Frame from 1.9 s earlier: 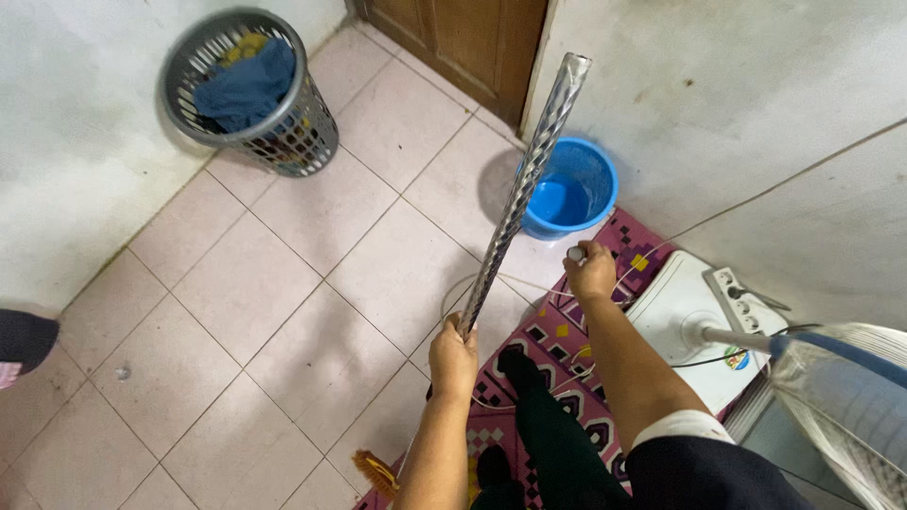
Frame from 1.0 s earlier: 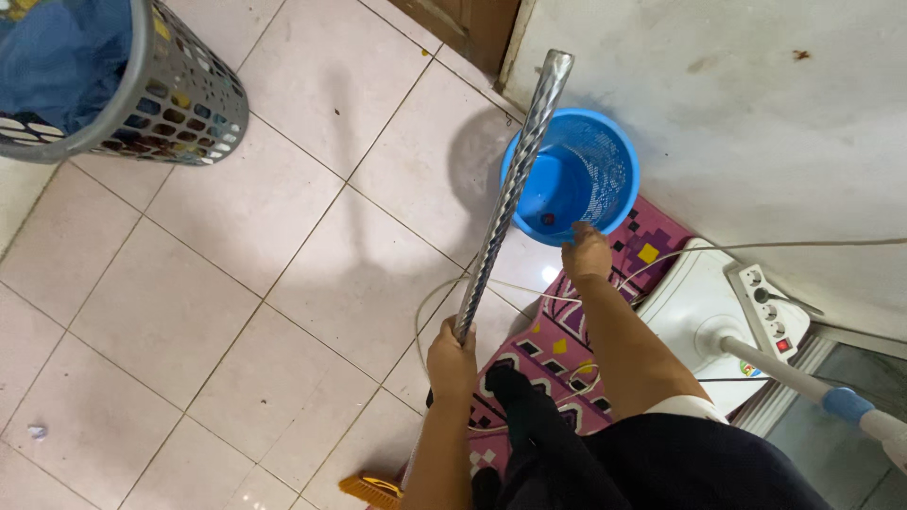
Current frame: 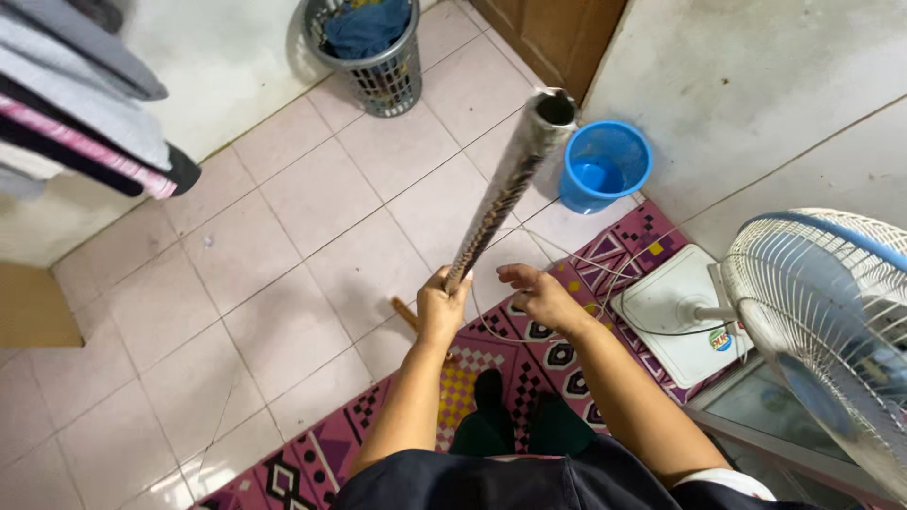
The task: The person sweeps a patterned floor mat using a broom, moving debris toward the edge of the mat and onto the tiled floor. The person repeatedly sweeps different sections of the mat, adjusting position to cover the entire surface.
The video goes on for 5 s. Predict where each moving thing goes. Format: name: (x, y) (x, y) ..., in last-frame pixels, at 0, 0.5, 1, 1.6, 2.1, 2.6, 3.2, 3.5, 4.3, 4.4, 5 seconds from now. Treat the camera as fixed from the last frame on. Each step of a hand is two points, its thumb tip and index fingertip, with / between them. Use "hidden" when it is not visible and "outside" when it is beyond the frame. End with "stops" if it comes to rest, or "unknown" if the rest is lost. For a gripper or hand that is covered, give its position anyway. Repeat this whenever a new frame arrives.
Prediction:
metal-handled broom with orange bristles: (458, 272) (436, 397) outside outside outside outside outside outside outside stops
left hand: (468, 274)/(462, 271) (492, 408)/(486, 385) outside outside unknown
right hand: (518, 303)/(499, 271) (475, 390)/(467, 360) (524, 500)/(526, 485) outside outside outside (564, 490)/(559, 483) (541, 453)/(538, 450) (504, 441)/(502, 436) (501, 439)/(497, 437) (505, 446)/(504, 443)

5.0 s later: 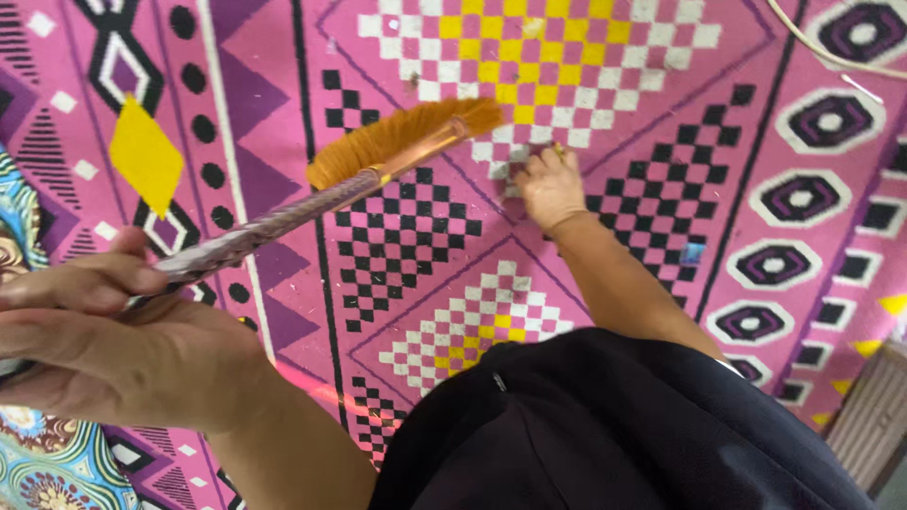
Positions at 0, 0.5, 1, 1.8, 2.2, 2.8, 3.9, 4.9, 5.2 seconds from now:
metal-handled broom with orange bristles: (163, 275) (184, 264) (216, 260) (257, 240) (269, 212) (207, 78) hidden hidden hidden
curled yellow scrap: (558, 147) (661, 199) (767, 253) (684, 256) (688, 232) hidden hidden hidden hidden
small white stick: hidden hidden (719, 236) (717, 237) (691, 227) (699, 238) hidden hidden hidden
small blue wrapper: (692, 254) (705, 249) (718, 245) hidden hidden hidden hidden hidden hidden
left hand: (10, 333)/(75, 310) (74, 301)/(131, 295) (113, 291)/(176, 287) (187, 219)/(153, 221) (246, 153)/(226, 164) (332, 151)/(287, 143) unknown
right hand: (525, 184)/(525, 180) (669, 205)/(674, 206) (687, 248)/(711, 243) (675, 251)/(684, 258) (664, 242)/(675, 245) (648, 246)/(654, 249) unknown

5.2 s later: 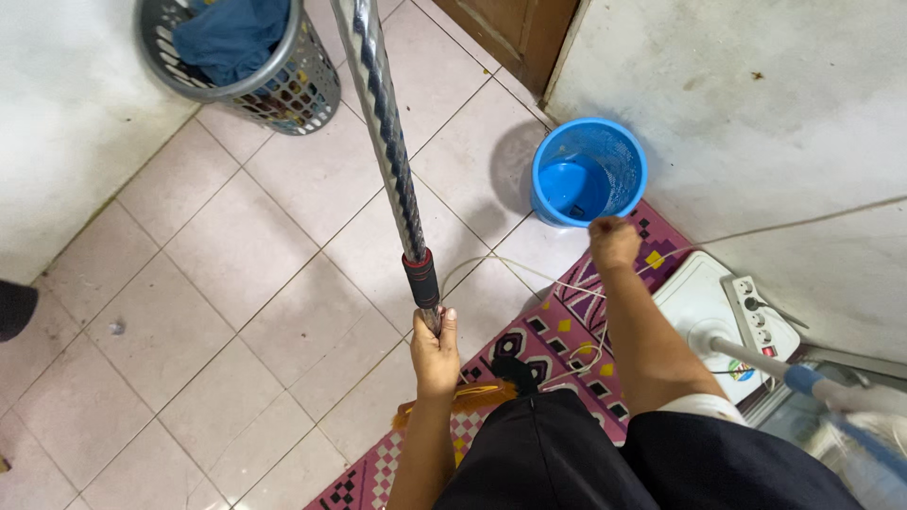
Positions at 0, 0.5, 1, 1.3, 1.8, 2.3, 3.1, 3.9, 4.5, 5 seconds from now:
metal-handled broom with orange bristles: (421, 278) (371, 407) outside outside outside outside outside outside outside outside
left hand: (450, 313)/(442, 315) (424, 393)/(428, 403) outside outside unknown
right hand: (596, 224)/(597, 223) (441, 443)/(435, 392) (529, 485)/(534, 465) outside outside outside outside outside outside outside

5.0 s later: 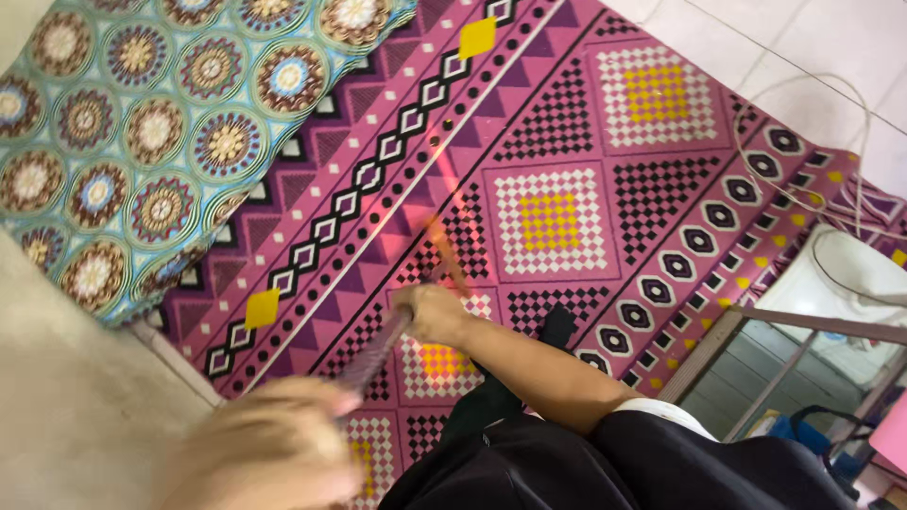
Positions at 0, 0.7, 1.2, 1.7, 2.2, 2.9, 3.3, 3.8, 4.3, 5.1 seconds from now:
metal-handled broom with orange bristles: (390, 331) (350, 345) (339, 286) (408, 233) (348, 264) (369, 242) (272, 260) (294, 235) (369, 206) (328, 197)
left hand: (375, 462)/(342, 440) (320, 456)/(300, 441) (243, 437)/(251, 404) (294, 306)/(297, 289) (284, 296)/(277, 283) (269, 275)/(271, 258) (206, 339)/(200, 325) (177, 343)/(170, 345) (239, 214)/(252, 204) (220, 249)/(218, 229)
right hand: (410, 319)/(407, 309) (367, 336)/(378, 327) (375, 285)/(379, 274) (452, 208)/(457, 204) (378, 270)/(371, 256) (413, 239)/(417, 233) (313, 266)/(314, 256) (346, 246)/(346, 237) (425, 207)/(428, 199) (374, 221)/(372, 206)

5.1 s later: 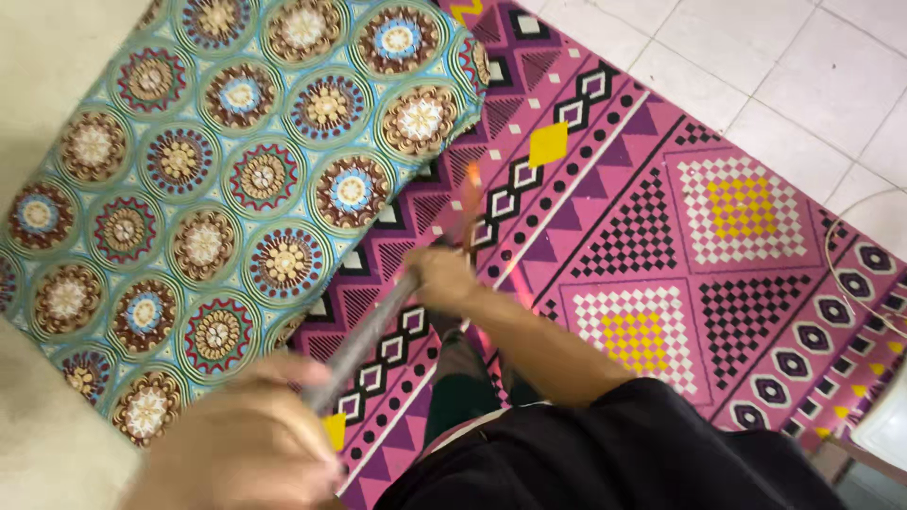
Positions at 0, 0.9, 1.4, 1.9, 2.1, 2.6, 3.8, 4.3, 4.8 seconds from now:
metal-handled broom with orange bristles: (394, 300) (364, 286) (383, 217) (447, 171) (471, 173) (474, 167) (500, 100) outside outside
left hand: (355, 483)/(351, 457) (330, 342)/(324, 324) (325, 315)/(325, 289) (392, 183)/(404, 158) (456, 199)/(459, 181) (486, 172)/(485, 153) (495, 46)/(499, 40) outside outside
right hand: (420, 291)/(416, 275) (381, 297)/(384, 287) (415, 228)/(415, 215) (464, 201)/(463, 191) (477, 194)/(480, 195) (468, 200)/(470, 194) (515, 146)/(517, 138) (442, 24)/(462, 24) (489, 54)/(498, 48)

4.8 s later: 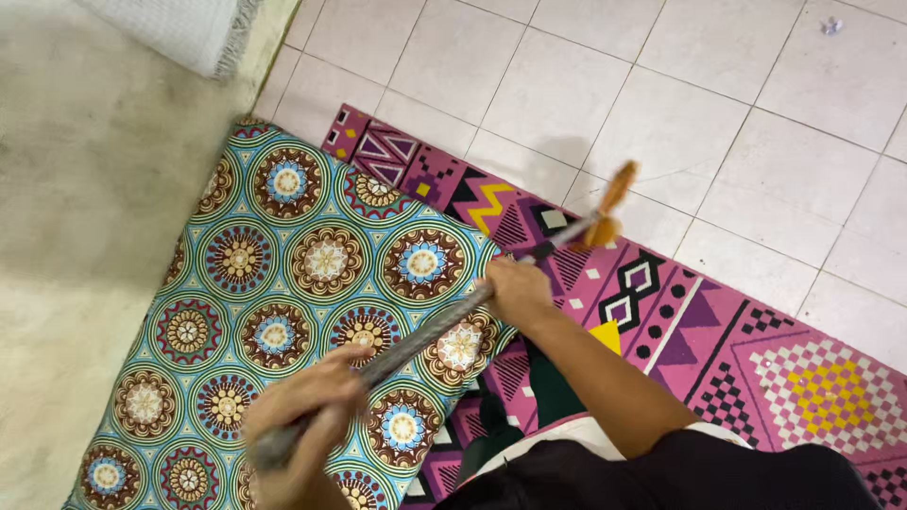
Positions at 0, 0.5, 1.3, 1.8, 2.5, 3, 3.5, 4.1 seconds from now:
metal-handled broom with orange bristles: (461, 309) (456, 285) (413, 226) (216, 135) (236, 133) (223, 110) (212, 97) (207, 86)
left hand: (344, 403)/(352, 379) (347, 312)/(354, 293) (307, 242)/(318, 241) (173, 180)/(159, 154) (176, 142)/(175, 131) (171, 142)/(163, 118) (152, 111)/(147, 90) (148, 86)/(133, 59)
right hand: (482, 288)/(491, 283) (490, 282)/(496, 275) (469, 219)/(474, 215) (244, 143)/(261, 137) (262, 146)/(273, 144) (241, 122)/(259, 133) (236, 122)/(257, 127) (242, 113)/(254, 119)

